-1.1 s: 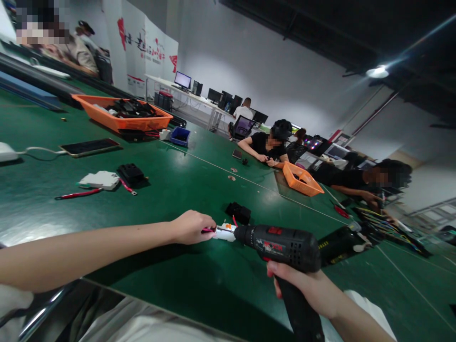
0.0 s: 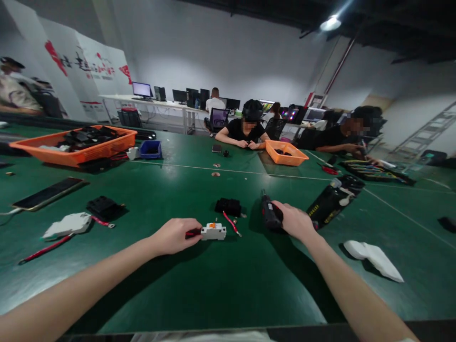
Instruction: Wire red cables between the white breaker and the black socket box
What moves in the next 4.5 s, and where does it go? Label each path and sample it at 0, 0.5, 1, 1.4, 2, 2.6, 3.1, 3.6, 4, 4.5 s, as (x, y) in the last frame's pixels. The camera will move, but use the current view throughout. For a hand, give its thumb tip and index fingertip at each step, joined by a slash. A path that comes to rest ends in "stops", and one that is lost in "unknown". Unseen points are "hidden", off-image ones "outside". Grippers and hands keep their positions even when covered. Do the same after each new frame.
black and red cordless drill: (272, 215) (272, 216) (281, 220) stops
red cable with metal lugs: (232, 223) (232, 223) (232, 224) (240, 231) (236, 235) (236, 237) stops
left hand: (201, 236)/(203, 234) (201, 236)/(202, 233) (201, 235)/(203, 231) (201, 236)/(202, 232) (200, 236)/(202, 233) (199, 236)/(203, 232) (199, 236)/(202, 232) (198, 236)/(203, 232) (198, 236)/(204, 232) (198, 245)/(205, 239)
right hand: (280, 216)/(273, 203) (277, 218)/(267, 209) (243, 234)/(244, 237) (251, 228)/(249, 230) (245, 247)/(244, 243) (248, 244)/(248, 243) (252, 242)/(251, 241) (248, 238)/(247, 235) (247, 238)/(246, 236) (246, 239)/(244, 231)

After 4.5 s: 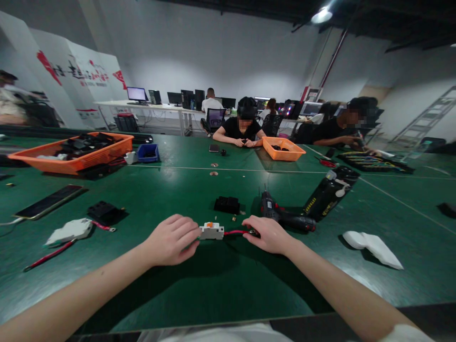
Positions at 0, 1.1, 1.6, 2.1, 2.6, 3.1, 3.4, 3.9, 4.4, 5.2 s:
black and red cordless drill: (279, 214) (275, 209) (279, 212) (292, 218) (278, 215) (273, 219) (271, 219) (270, 220) (268, 220) (283, 199)
left hand: (197, 243)/(204, 237) (236, 338)/(262, 299) (236, 333)/(260, 297) (238, 330)/(258, 298) (234, 265)/(229, 260) (234, 267)/(230, 258) (235, 267)/(231, 257) (235, 267)/(231, 258) (234, 267)/(230, 257) (232, 267)/(228, 261)
right hand: (245, 235)/(243, 227) (277, 218)/(283, 214) unknown

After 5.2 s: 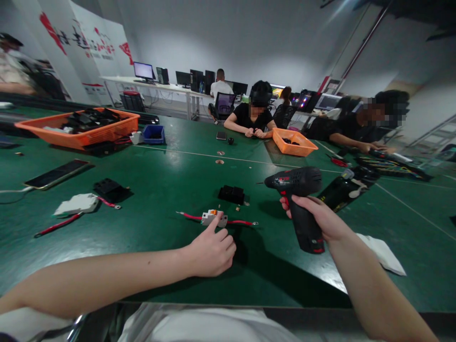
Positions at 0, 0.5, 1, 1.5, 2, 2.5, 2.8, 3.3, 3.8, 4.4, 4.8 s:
black and red cordless drill: (299, 195) (285, 199) (296, 203) (313, 206) stops
red cable with metal lugs: (242, 222) (242, 222) (244, 221) (241, 220) (241, 220) (241, 220) (241, 220) (241, 220) (241, 220) (240, 219) (233, 214)
red cable with metal lugs: (190, 217) (190, 217) (186, 216) (186, 212) (186, 212) (186, 212) (186, 212) (186, 212) (186, 212) (185, 212) (177, 211)
black socket box: (232, 195) (232, 195) (232, 195) (232, 195) (232, 195) (232, 195) (232, 195) (232, 195) (231, 194) (241, 198) (245, 201)
left hand: (233, 256)/(229, 249) (226, 231)/(233, 220) (220, 226)/(230, 218) (220, 224)/(230, 216) (229, 223)/(230, 217) (226, 220)/(226, 218) (225, 219)/(224, 218) (225, 220)/(225, 218) (225, 220)/(225, 218) (224, 220)/(224, 218) (217, 217)/(219, 214)
right hand: (288, 197)/(283, 200) (280, 206)/(290, 207) (269, 211)/(263, 196) (253, 217)/(239, 209) (250, 219)/(245, 210) (250, 219)/(243, 206) (250, 219)/(244, 208) (255, 211)/(248, 197) (253, 212)/(244, 201) (254, 212)/(252, 205) (255, 213)/(256, 210)

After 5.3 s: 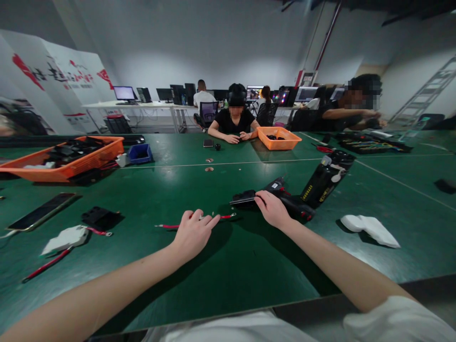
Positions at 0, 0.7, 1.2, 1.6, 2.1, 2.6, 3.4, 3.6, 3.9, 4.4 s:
black socket box: (244, 199) (249, 211) (248, 215) (245, 217) (244, 217) (243, 218) (243, 219) (243, 219) (245, 218) (234, 221)
right hand: (256, 197)/(254, 199) (259, 195)/(262, 210) (257, 199)/(259, 215) (253, 203)/(264, 220) (253, 202)/(261, 220) (253, 201)/(264, 217) (257, 207)/(254, 207) (256, 207)/(256, 208) (254, 205)/(256, 206) (240, 217)/(245, 213)

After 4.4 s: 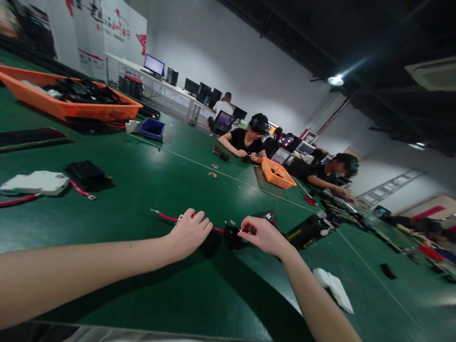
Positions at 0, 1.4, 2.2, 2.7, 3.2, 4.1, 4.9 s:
right hand: (239, 235)/(243, 233) (234, 233)/(235, 232) (234, 234)/(235, 234) (233, 234)/(233, 235) (234, 255)/(229, 225) (233, 253)/(230, 231) (263, 230)/(270, 232)

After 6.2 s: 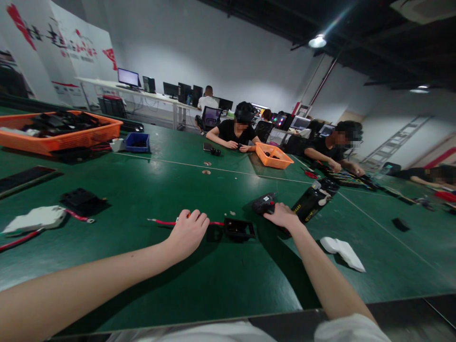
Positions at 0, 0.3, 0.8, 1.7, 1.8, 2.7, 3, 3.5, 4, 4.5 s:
black and red cordless drill: (269, 206) (269, 207) (268, 206) (268, 206) (268, 206) (309, 215) (296, 217) (290, 216) (284, 216) (284, 215)
right hand: (264, 214)/(274, 210) (265, 215)/(273, 212) (265, 213)/(273, 208) (265, 213)/(272, 204) (265, 213)/(272, 202) (294, 211)/(288, 219) (278, 215)/(280, 225) (275, 216)/(276, 227) (269, 217)/(273, 228) (267, 217)/(274, 226)

